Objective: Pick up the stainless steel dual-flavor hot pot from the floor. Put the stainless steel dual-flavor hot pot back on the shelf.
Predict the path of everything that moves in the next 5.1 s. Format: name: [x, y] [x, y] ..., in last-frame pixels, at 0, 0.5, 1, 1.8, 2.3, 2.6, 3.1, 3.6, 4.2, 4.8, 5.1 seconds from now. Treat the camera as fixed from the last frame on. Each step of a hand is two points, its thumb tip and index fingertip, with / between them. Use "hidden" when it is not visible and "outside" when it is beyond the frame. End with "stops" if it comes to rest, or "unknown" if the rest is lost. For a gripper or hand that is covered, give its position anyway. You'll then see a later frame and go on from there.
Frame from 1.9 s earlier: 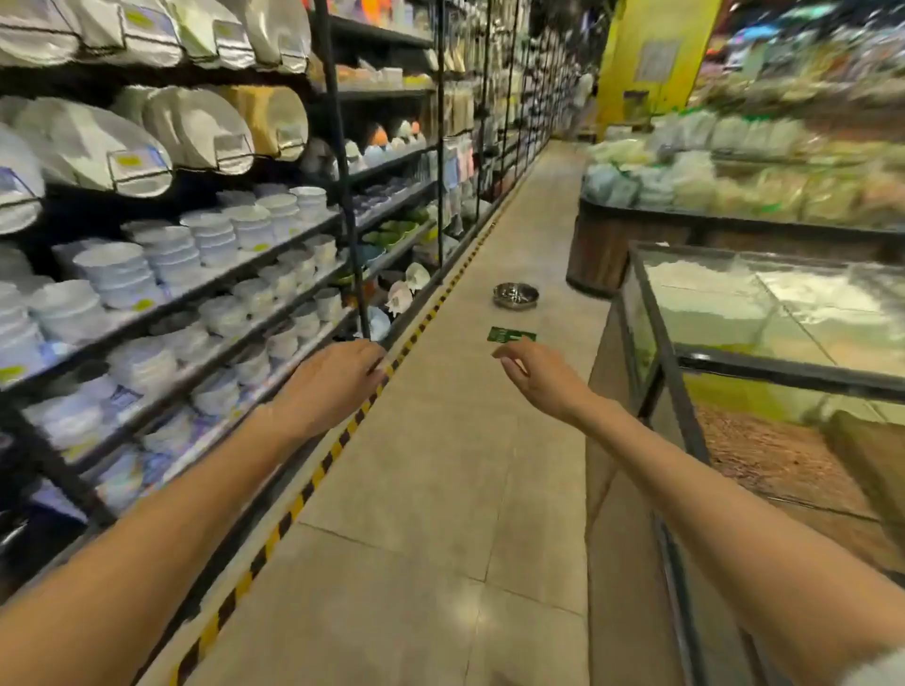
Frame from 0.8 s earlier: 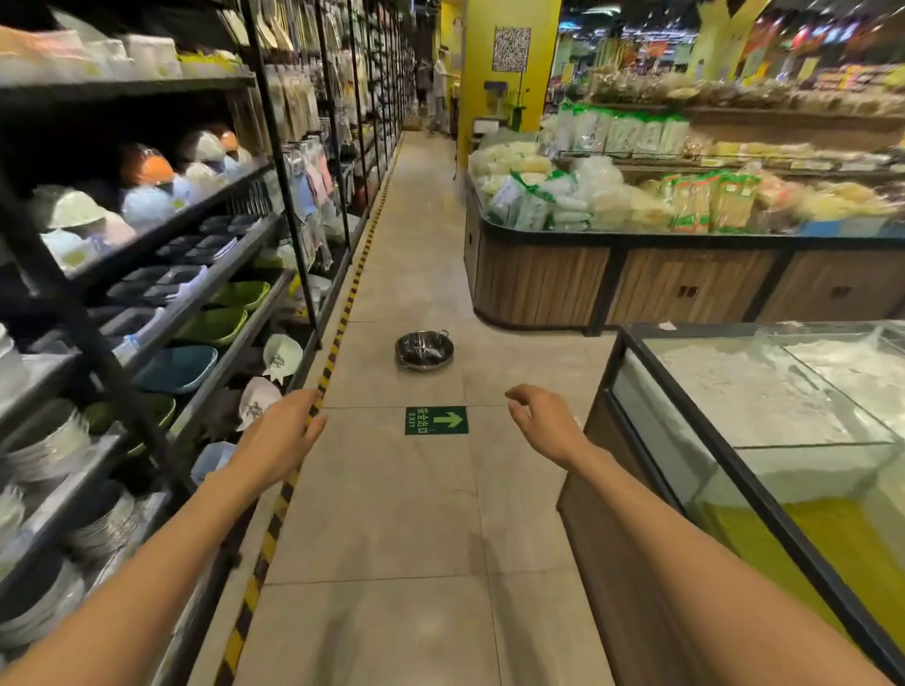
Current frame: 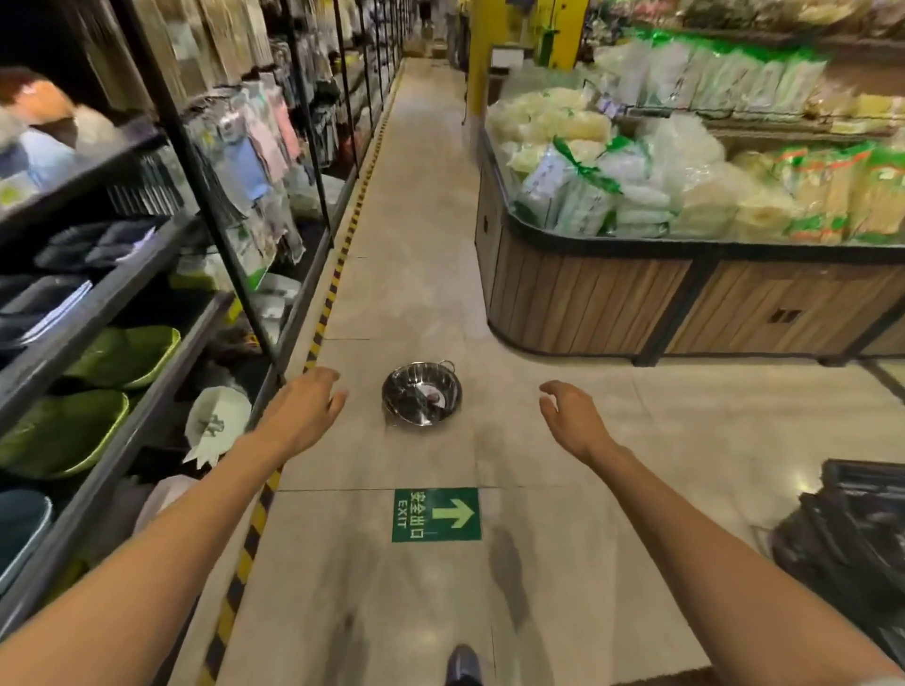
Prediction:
stainless steel divided hot pot: [421, 393] [421, 393] [421, 393] [419, 397] [409, 349] [388, 273] [348, 200] [297, 254] [275, 571] outside hidden
left hand: [343, 387]/[335, 374] [371, 296]/[363, 294] [381, 330]/[378, 326] [387, 394]/[387, 383] [385, 338]/[376, 332] [342, 274]/[338, 258] [300, 216]/[276, 187] [272, 290]/[215, 272] [386, 637]/outside unknown
right hand: [545, 395]/[544, 385] [490, 308]/[492, 305] [456, 339]/[459, 335] [446, 391]/[458, 383] [442, 348]/[451, 335] [428, 263]/[434, 250] [392, 180]/[386, 161] [325, 217]/[295, 197] [196, 471]/[93, 505] unknown

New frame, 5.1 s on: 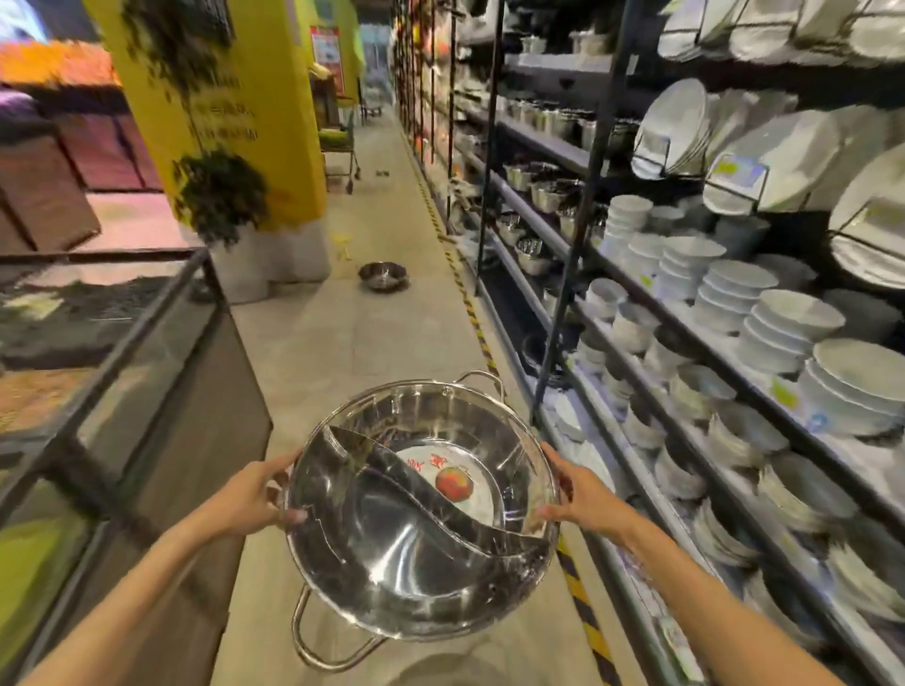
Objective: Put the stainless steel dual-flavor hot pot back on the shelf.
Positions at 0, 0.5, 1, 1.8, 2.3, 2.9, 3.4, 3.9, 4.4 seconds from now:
stainless steel divided hot pot: [421, 509] [414, 323] [404, 243] [459, 220] [469, 237] [480, 298] [507, 312] [524, 318] [532, 327]
left hand: [306, 519]/[312, 440] [349, 335]/[350, 304] [358, 248]/[364, 230] [438, 209]/[452, 203] [460, 225]/[478, 224] [478, 282]/[491, 281] [500, 295]/[510, 292] [516, 302]/[526, 299] [520, 298]/[525, 297]
right hand: [530, 516]/[538, 441] [481, 338]/[487, 306] [454, 262]/[459, 242] [479, 238]/[500, 235] [473, 246]/[494, 250] [482, 311]/[499, 311] [510, 326]/[526, 325] [528, 330]/[539, 330] [533, 330]/[544, 333]

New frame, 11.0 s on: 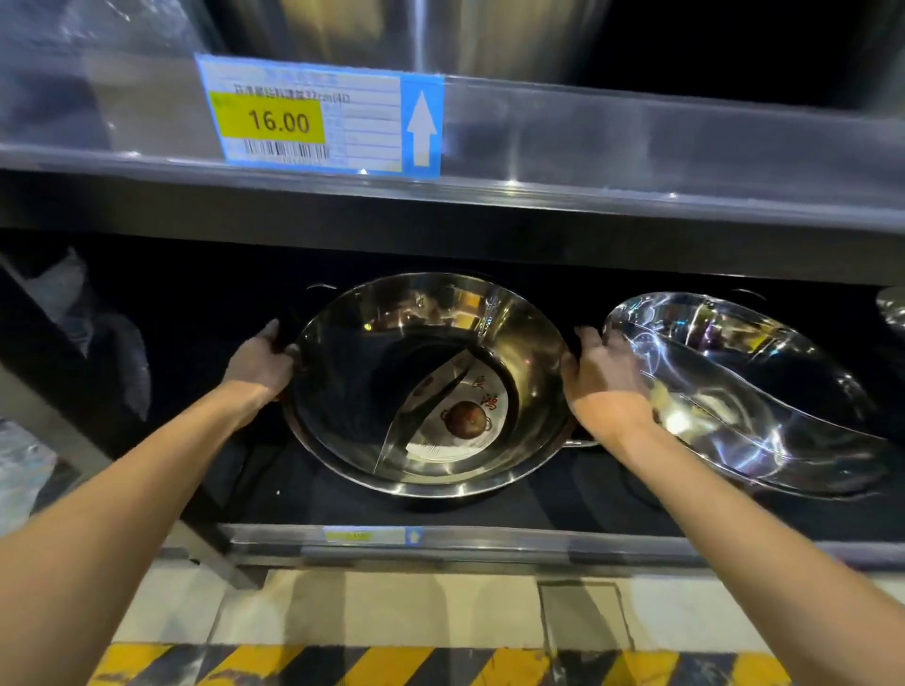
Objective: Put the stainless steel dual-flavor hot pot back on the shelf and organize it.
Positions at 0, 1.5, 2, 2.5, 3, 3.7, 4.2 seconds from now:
stainless steel divided hot pot: [749, 396] [749, 396] [749, 396] [742, 394] [751, 395] [730, 383] [734, 383]
stainless steel divided hot pot: [431, 385] [421, 380] [396, 379] stops
left hand: [296, 348]/[276, 321] [280, 404]/[256, 365] [339, 396]/[329, 349] [870, 526]/[753, 484] [770, 465]/[684, 435] [705, 429]/[637, 398] [678, 412]/[620, 363]
right hand: [570, 350]/[584, 335] [538, 422]/[573, 360] [653, 397]/[654, 371] [903, 449]/[896, 438] [890, 468]/outside [868, 454]/[877, 424] [866, 458]/[865, 434]

